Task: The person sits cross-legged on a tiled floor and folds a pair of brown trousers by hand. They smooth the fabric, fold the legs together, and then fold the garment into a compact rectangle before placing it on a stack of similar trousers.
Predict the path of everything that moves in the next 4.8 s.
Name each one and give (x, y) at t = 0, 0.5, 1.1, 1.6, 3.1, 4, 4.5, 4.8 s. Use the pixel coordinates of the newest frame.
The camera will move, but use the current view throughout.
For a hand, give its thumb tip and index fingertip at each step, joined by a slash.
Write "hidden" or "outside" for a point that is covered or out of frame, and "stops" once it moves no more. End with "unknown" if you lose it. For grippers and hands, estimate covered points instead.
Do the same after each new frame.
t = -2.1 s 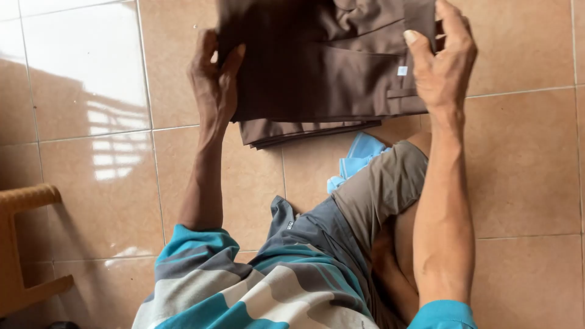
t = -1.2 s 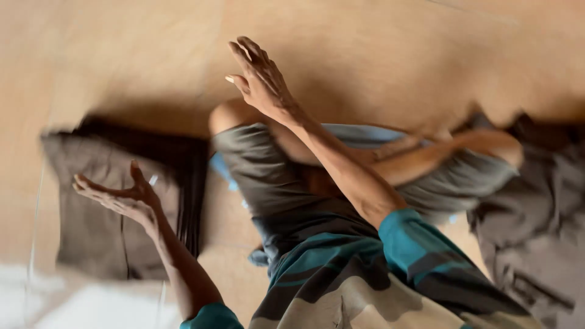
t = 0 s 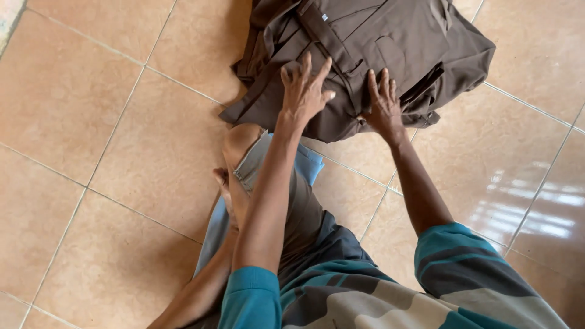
brown trousers: (379, 46) (365, 50) (342, 56) (279, 57) (155, 202) (155, 225) (140, 216) (117, 214)
left hand: (333, 93)/(329, 55) (351, 91)/(328, 78) (279, 91)/(259, 87) (179, 106)/(159, 113) (144, 286)/(136, 288) (170, 279)/(128, 301) (124, 279)/(108, 286) (105, 320)/outside
right hand: (361, 116)/(372, 69) (337, 117)/(337, 103) (312, 116)/(327, 93) (295, 77)/(300, 47) (155, 206)/(142, 181) (172, 200)/(170, 184) (130, 204)/(123, 192) (187, 159)/(198, 152)

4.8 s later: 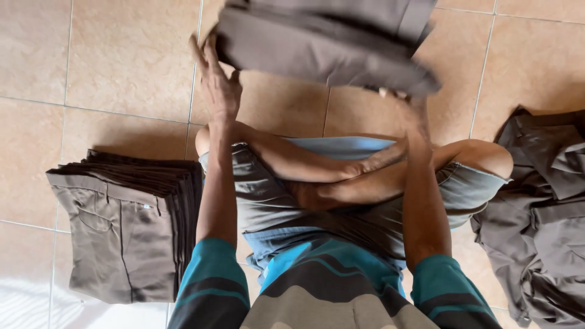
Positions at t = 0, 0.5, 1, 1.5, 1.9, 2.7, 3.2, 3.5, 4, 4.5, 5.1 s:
brown trousers: (320, 41) (316, 78) (316, 79) (314, 79) (310, 80) (303, 78) (281, 128) (331, 78) (333, 68) (334, 67) (294, 69)
left hand: (235, 77)/(210, 39) (299, 107)/(299, 83) (317, 128)/(310, 108) (329, 161)/(322, 136) (308, 138)/(312, 137) (279, 93)/(260, 98) (265, 60)/(268, 57) (307, 10)/(298, 2) (289, 125)/(293, 109) (301, 85)/(314, 62) (274, 111)/(271, 94)
right hand: (408, 97)/(415, 105) (373, 111)/(378, 108) (397, 60)/(402, 63) (372, 83)/(396, 70) (358, 82)/(380, 64) (349, 94)/(363, 76) (339, 141)/(336, 143) (375, 111)/(379, 111) (400, 104)/(422, 115) (401, 110)/(411, 106) (375, 104)/(379, 106)

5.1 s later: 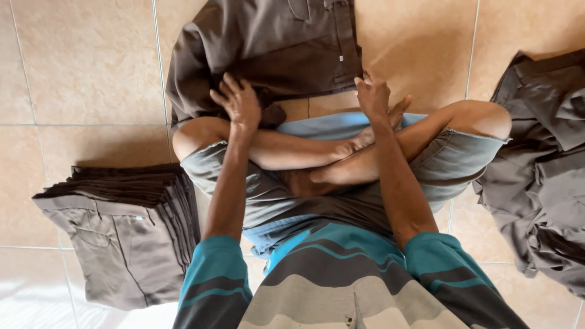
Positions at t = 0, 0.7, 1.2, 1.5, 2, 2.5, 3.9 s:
brown trousers: (265, 50) (257, 59) (255, 53) (243, 42) (225, 48) (234, 52) (334, 54)
left hand: (252, 99)/(246, 81) (307, 71)/(310, 61) (318, 68)/(326, 49) (295, 61)/(309, 39) (293, 32)/(280, 16) outside (198, 77)/(193, 74)
right hand: (358, 77)/(363, 78) (366, 85)/(364, 61) (353, 73)/(351, 66) (334, 46)/(327, 46) (294, 86)/(293, 88) (306, 97)/(291, 85) (346, 78)/(342, 63)

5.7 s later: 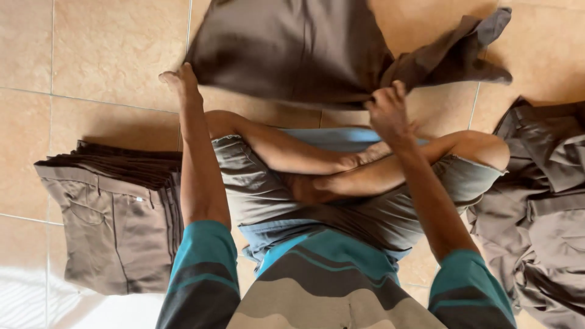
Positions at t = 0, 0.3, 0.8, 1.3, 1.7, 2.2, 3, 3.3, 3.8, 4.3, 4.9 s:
brown trousers: (329, 55) (317, 66) (312, 53) (324, 20) (308, 69) (306, 62) (272, 51) (274, 58) (264, 59) (270, 60) (274, 56)
left hand: (188, 60)/(176, 67) (308, 97)/(325, 115) (267, 42)/(266, 67) (202, 1)/outside (217, 74)/(205, 90) (300, 112)/(293, 74) (289, 86)/(292, 80) (292, 103)/(289, 100) (259, 89)/(253, 93) (275, 88)/(269, 99) (334, 101)/(332, 89)
right hand: (375, 101)/(371, 106) (345, 93)/(351, 100) (357, 102)/(363, 99) (437, 56)/(437, 33) (360, 117)/(359, 112) (343, 110)/(355, 102) (377, 68)/(399, 62) (378, 74)/(380, 70) (372, 73)/(382, 64) (416, 37)/(425, 30) (376, 86)/(389, 85)

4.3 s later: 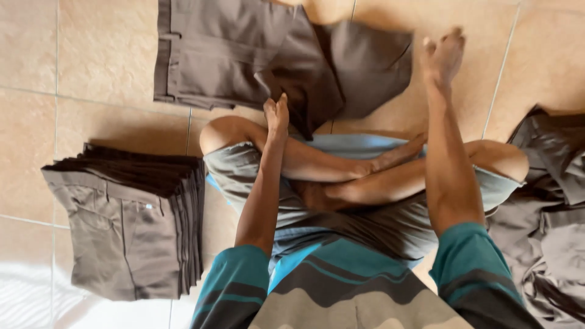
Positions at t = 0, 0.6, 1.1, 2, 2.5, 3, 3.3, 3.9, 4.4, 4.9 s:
brown trousers: (279, 62) (283, 57) (291, 49) (291, 53) (290, 54) (287, 55) (297, 62) (293, 60) (286, 53) (291, 58)
left hand: (283, 91)/(278, 103) (344, 105)/(342, 92) (295, 88)/(296, 72) (312, 112)/(313, 89) (308, 115)/(311, 94) (306, 119)/(306, 93) (290, 105)/(286, 92) (283, 88)/(275, 63) (319, 47)/(315, 24) (321, 50)/(310, 26)
right hand: (432, 40)/(442, 33) (388, 90)/(401, 89) (419, 39)/(420, 29) (412, 58)/(423, 56) (410, 93)/(411, 96) (405, 83)/(411, 85) (424, 84)/(434, 89) (417, 89)/(431, 97) (410, 88)/(423, 100) (410, 91)/(423, 103)

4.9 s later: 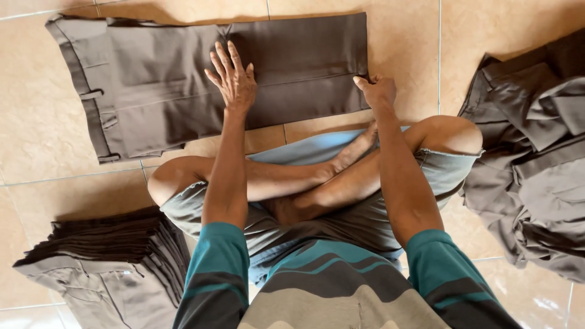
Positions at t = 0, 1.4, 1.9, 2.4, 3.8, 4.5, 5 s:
brown trousers: (224, 80) (227, 78) (231, 72) (233, 72) (217, 83) (228, 77) (226, 79)
left hand: (253, 62)/(232, 42) (271, 94)/(252, 77) (253, 78)/(237, 58) (293, 92)/(280, 79) (254, 114)/(242, 114) (264, 100)/(257, 97) (251, 100)/(247, 100)
right hand: (356, 77)/(372, 87) (359, 68)/(376, 49) (355, 72)/(361, 73) (362, 26)/(369, 19) (348, 70)/(363, 69) (361, 68)/(371, 72) (356, 68)/(368, 72)

